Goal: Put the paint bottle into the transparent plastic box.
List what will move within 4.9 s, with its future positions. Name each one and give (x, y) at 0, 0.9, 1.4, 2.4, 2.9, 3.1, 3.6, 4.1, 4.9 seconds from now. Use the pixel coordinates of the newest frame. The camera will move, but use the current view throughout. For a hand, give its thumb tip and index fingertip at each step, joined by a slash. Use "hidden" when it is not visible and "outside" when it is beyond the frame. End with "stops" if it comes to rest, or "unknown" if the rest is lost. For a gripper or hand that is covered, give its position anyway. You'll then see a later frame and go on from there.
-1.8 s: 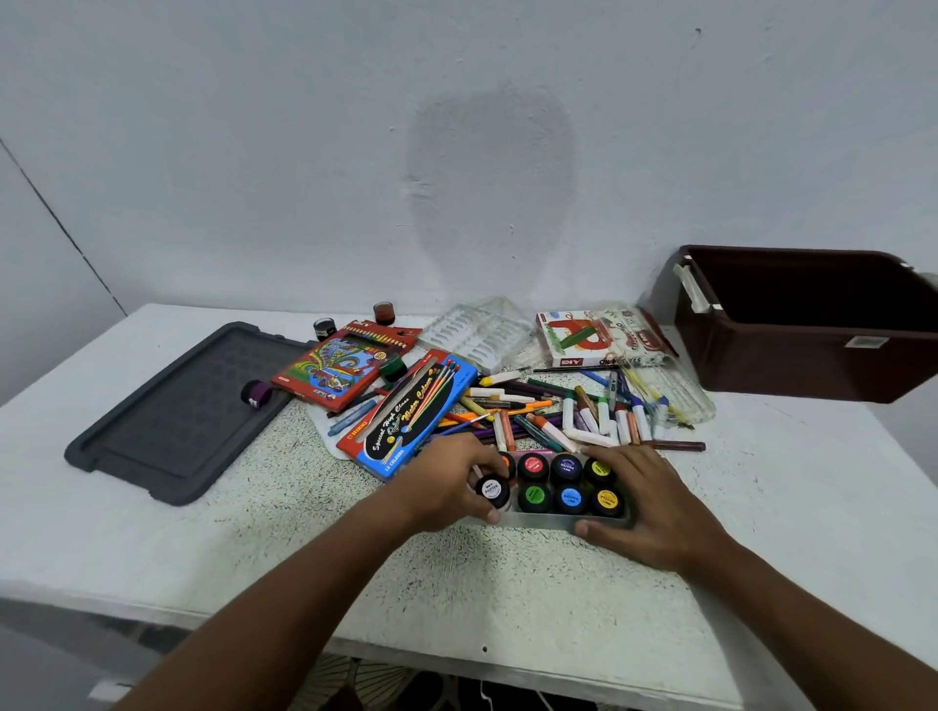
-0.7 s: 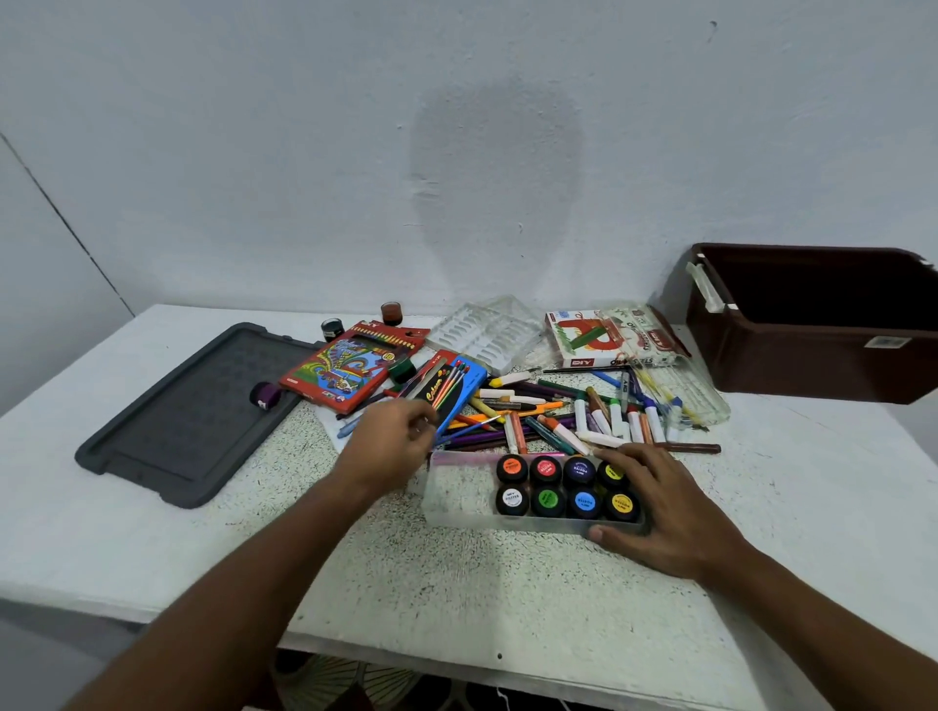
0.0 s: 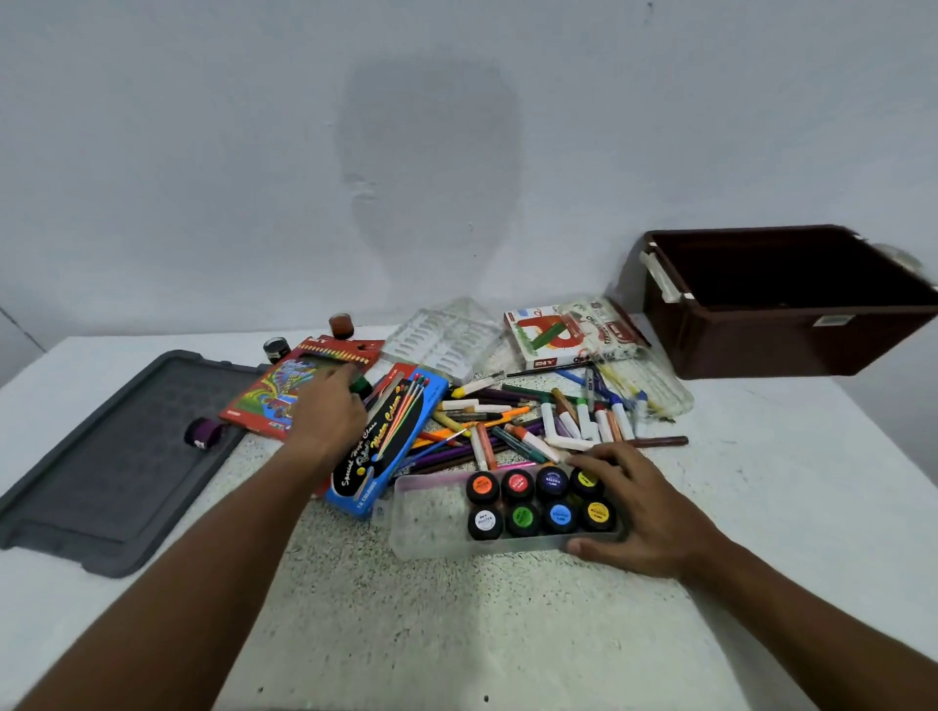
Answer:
teal-green paint bottle: (361, 387) (354, 382) (395, 400) (446, 492) stops
left hand: (351, 392)/(356, 365) (353, 388)/(343, 389) (411, 418)/(403, 383) (457, 510)/(454, 468) (460, 504)/(451, 467) (460, 503)/(447, 466) (377, 430)/(374, 426) (234, 441)/(213, 416) (229, 436)/(218, 424)

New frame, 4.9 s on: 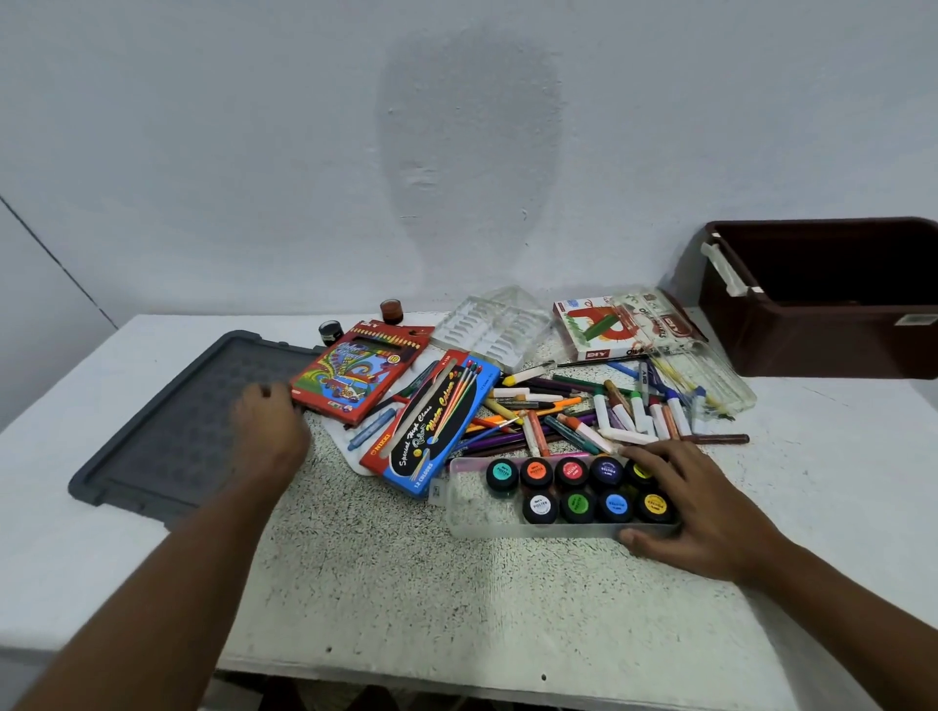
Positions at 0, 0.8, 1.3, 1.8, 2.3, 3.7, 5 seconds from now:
purple paint bottle: hidden (502, 478) (500, 502) stops
brown paint bottle: (391, 311) (391, 311) (391, 311) (391, 311) (391, 311) hidden (493, 394)
left hand: (291, 413)/(281, 401) (512, 502)/(514, 460) (515, 526)/(520, 477) (515, 512)/(526, 482) (507, 503)/(513, 491) (413, 311)/(395, 313) (502, 419)/(497, 385)
right hand: (622, 533)/(618, 448) (625, 535)/(620, 451) (625, 533)/(621, 448) (626, 533)/(621, 448) (631, 528)/(620, 452) (647, 437)/(645, 446) (642, 461)/(641, 454)

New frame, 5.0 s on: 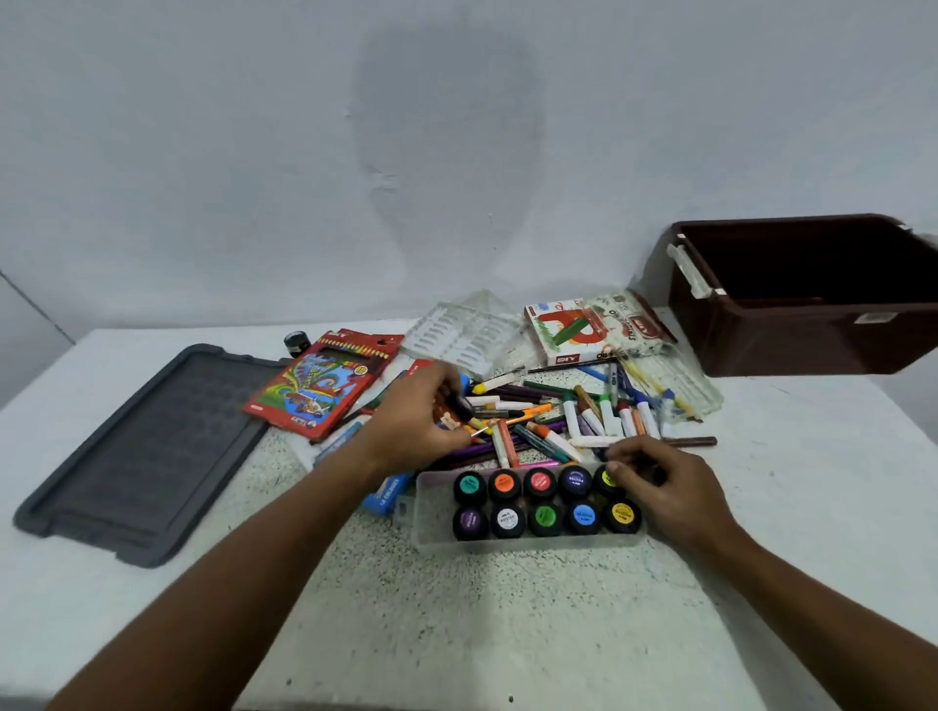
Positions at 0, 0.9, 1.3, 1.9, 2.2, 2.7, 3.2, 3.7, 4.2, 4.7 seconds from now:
brown paint bottle: (457, 406) (430, 488) (434, 495) stops
black paint bottle: (298, 343) (298, 343) (298, 343) (298, 343) (298, 343) hidden hidden hidden (374, 333) (408, 399)
left hand: (467, 432)/(460, 397) (443, 503)/(449, 465) (447, 513)/(446, 479) (440, 503)/(450, 464) (418, 427)/(420, 409) (320, 346)/(302, 340) (315, 336)/(297, 347) (309, 328)/(297, 326) (384, 339)/(374, 329) (425, 415)/(422, 369)
right hand: (610, 469)/(609, 462) (609, 477)/(605, 469) (610, 477)/(605, 469) (613, 464)/(608, 465) (625, 449)/(612, 458) (619, 448)/(611, 458) (616, 446)/(608, 455) (618, 452)/(608, 457) (617, 448)/(611, 459) (615, 459)/(609, 465)

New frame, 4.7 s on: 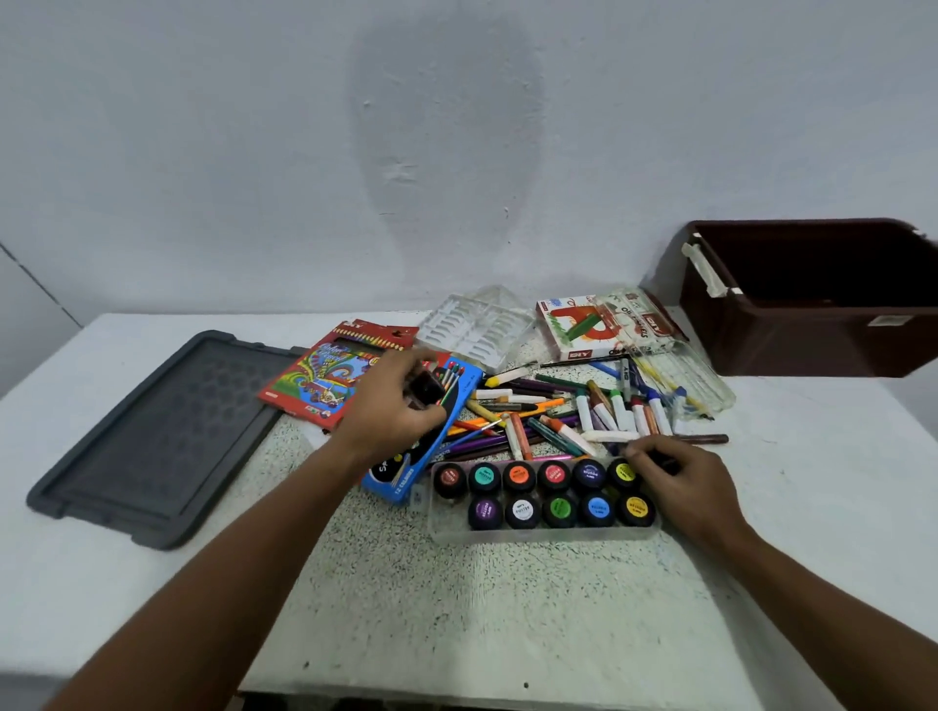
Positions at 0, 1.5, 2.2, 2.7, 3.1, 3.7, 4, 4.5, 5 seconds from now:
black paint bottle: (425, 388) (455, 523) stops
transparent plastic lid: (670, 355) (670, 355) (670, 355) (670, 355) (666, 358) (546, 467) (546, 490) stops
left hand: (442, 405)/(440, 359) (465, 537)/(464, 495) (424, 503)/(434, 496) (422, 496)/(424, 486) (423, 495)/(424, 484) (428, 498)/(420, 466) (420, 506)/(431, 475) (434, 520)/(437, 497) (432, 508)/(425, 488)
right hand: (629, 453)/(624, 459) (622, 562)/(610, 462) (631, 487)/(618, 455) (651, 405)/(682, 377) (668, 392)/(697, 373) (637, 530)/(623, 473) (642, 536)/(616, 482) (637, 528)/(615, 482) (637, 506)/(653, 471)

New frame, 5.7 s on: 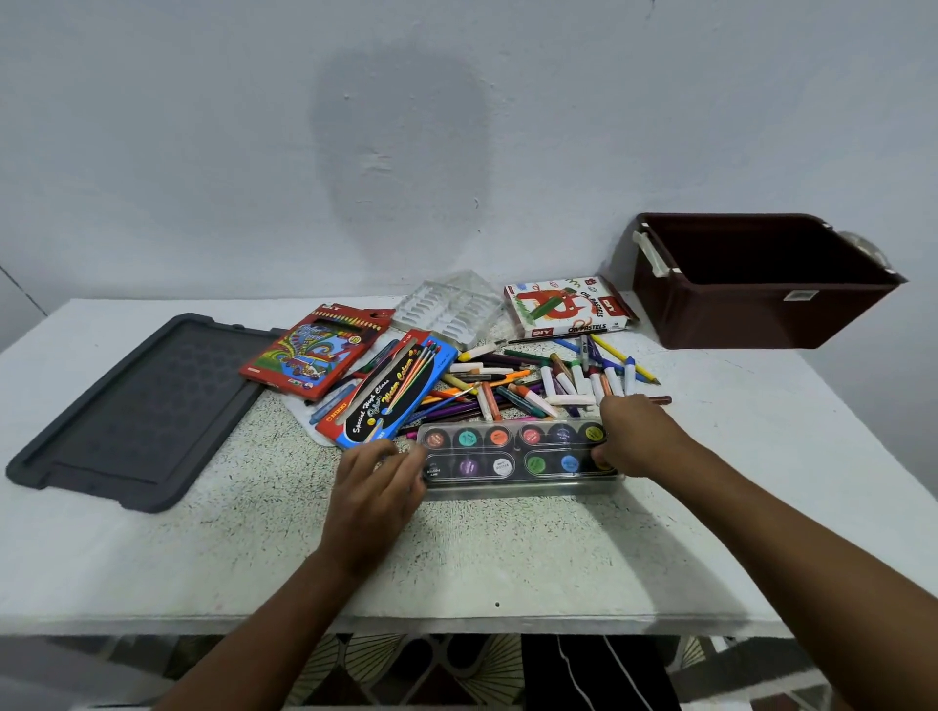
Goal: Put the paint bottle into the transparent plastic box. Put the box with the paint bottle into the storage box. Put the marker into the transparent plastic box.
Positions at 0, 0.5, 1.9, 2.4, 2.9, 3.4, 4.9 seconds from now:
white-label paint bottle: (501, 468) (501, 468) (739, 277) (720, 310) hidden hidden hidden
teal-green paint bottle: (466, 438) (466, 438) (708, 256) (692, 296) (694, 308) hidden hidden
purple paint bottle: (467, 468) (467, 468) (718, 276) (701, 307) hidden hidden hidden
transparent plastic paint box: (517, 462) (518, 462) (745, 271) (727, 303) (727, 309) (695, 294) hidden
transparent plastic lid: (517, 450) (519, 451) (753, 261) (732, 296) (730, 304) (695, 291) hidden
clear ribbed marker tray: (467, 298) (467, 298) (467, 298) (467, 298) (467, 298) (467, 298) (525, 403)
left hand: (418, 465)/(421, 441) (430, 461)/(423, 445) (700, 285)/(694, 243) (671, 293)/(666, 292) (673, 295)/(668, 293) (542, 262)/(551, 258) (502, 418)/(478, 342)
right hand: (594, 451)/(606, 429) (587, 456)/(588, 417) (790, 288)/(773, 238) (774, 308)/(744, 292) (772, 307)/(747, 296) (670, 259)/(661, 252) (579, 385)/(566, 373)

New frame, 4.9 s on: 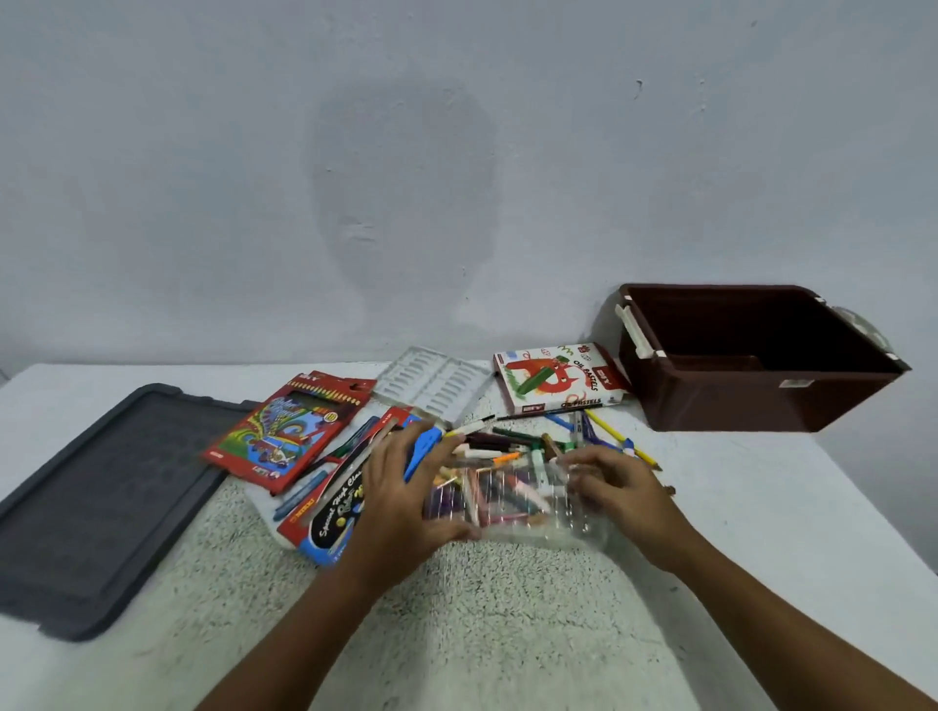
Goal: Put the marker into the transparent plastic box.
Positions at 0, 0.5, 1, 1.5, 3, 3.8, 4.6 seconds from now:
clear ribbed marker tray: (513, 498) (512, 567) stops
white marker with blue cap: (628, 461) (628, 461) (628, 461) (628, 461) (614, 513) (594, 559) (593, 563)
left hand: (485, 526)/(460, 434) (478, 629)/(462, 520) (473, 623)/(462, 523) (472, 613)/(461, 537) (474, 617)/(463, 545) stops
right hand: (572, 480)/(557, 467) (580, 546)/(560, 527) (590, 522)/(578, 513) (617, 496)/(609, 482) (612, 523)/(612, 492) (592, 548)/(585, 526) (605, 509)/(596, 499)

